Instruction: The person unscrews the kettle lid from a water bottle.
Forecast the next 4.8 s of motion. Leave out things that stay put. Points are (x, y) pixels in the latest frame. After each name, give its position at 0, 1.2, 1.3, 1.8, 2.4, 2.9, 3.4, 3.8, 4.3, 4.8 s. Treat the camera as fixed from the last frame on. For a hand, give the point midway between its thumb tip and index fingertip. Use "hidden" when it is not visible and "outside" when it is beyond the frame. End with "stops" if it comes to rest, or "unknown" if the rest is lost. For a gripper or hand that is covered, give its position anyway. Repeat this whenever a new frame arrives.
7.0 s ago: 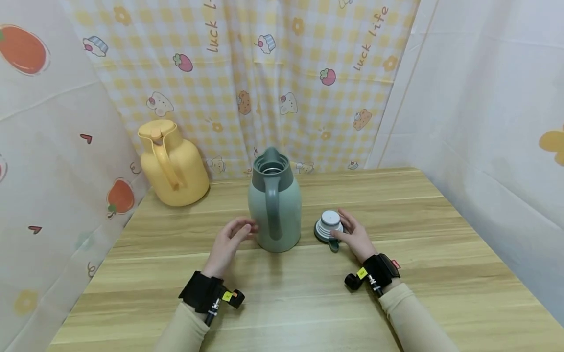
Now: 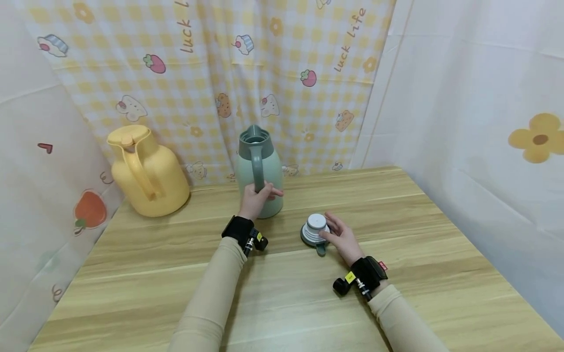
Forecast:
white and green stopper lid: (316, 230) (316, 230) (316, 230) (316, 230) (316, 230) (316, 230) (316, 230) (316, 227) (315, 222) (314, 210)
left hand: (272, 189) (269, 180) (268, 183) (263, 192) (237, 235) stops
right hand: (321, 224) (321, 224) (321, 224) (322, 223) (319, 225) (324, 245) (311, 266) (309, 267) (310, 260) (310, 243)

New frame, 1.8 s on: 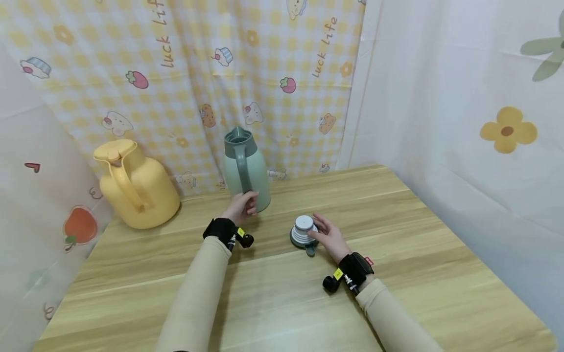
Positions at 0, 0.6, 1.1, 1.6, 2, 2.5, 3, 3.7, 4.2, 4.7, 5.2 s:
white and green stopper lid: (304, 232) (304, 232) (304, 232) (304, 232) (303, 228) (301, 223) (301, 212) (290, 191) stops
left hand: (249, 196) (225, 240) (224, 239) (223, 239) (224, 239) (224, 240) (224, 242) (223, 243) (223, 244) (222, 242) (115, 178)
right hand: (309, 223) (306, 226) (310, 245) (298, 266) (296, 267) (297, 261) (298, 244) (290, 215) (286, 213) (298, 237) (298, 237)

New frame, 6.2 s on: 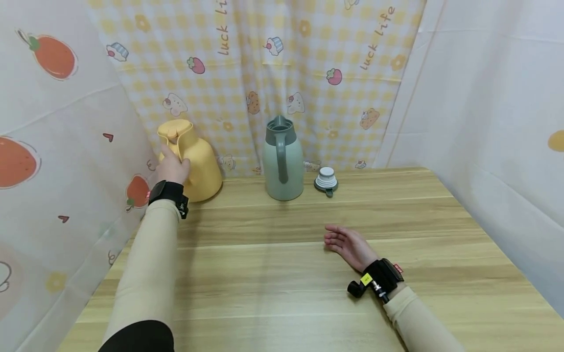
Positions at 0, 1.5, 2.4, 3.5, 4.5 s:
yellow thermos jug: (191, 164) (237, 217) (285, 229) (290, 232) (292, 233)
yellow thermos lid: (175, 128) (225, 173) (275, 180) (281, 184) (286, 187)
left hand: (168, 152) (198, 221) (248, 221) (250, 214) (250, 213)
right hand: (329, 229) (329, 229) (261, 173) (265, 191) (265, 192)

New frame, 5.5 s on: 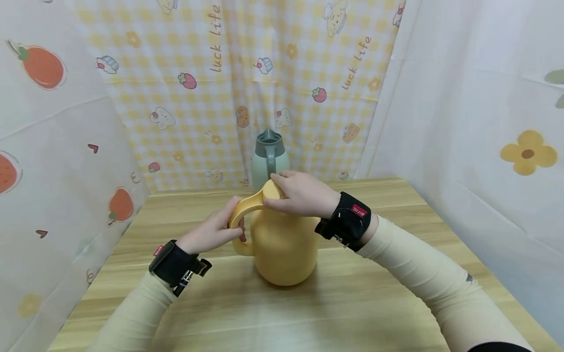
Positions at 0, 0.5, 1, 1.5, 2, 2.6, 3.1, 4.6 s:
yellow thermos jug: (283, 241) (283, 240) (284, 238) (284, 235) (284, 235) (283, 228) (280, 219) (280, 222)
yellow thermos lid: (278, 192) (280, 193) (283, 191) (285, 189) (285, 188) (284, 182) (278, 176) (280, 179)
left hand: (243, 221) (243, 221) (244, 220) (244, 219) (244, 219) (255, 238) (305, 240) (279, 184)
right hand: (264, 192) (265, 193) (271, 196) (292, 188) unknown

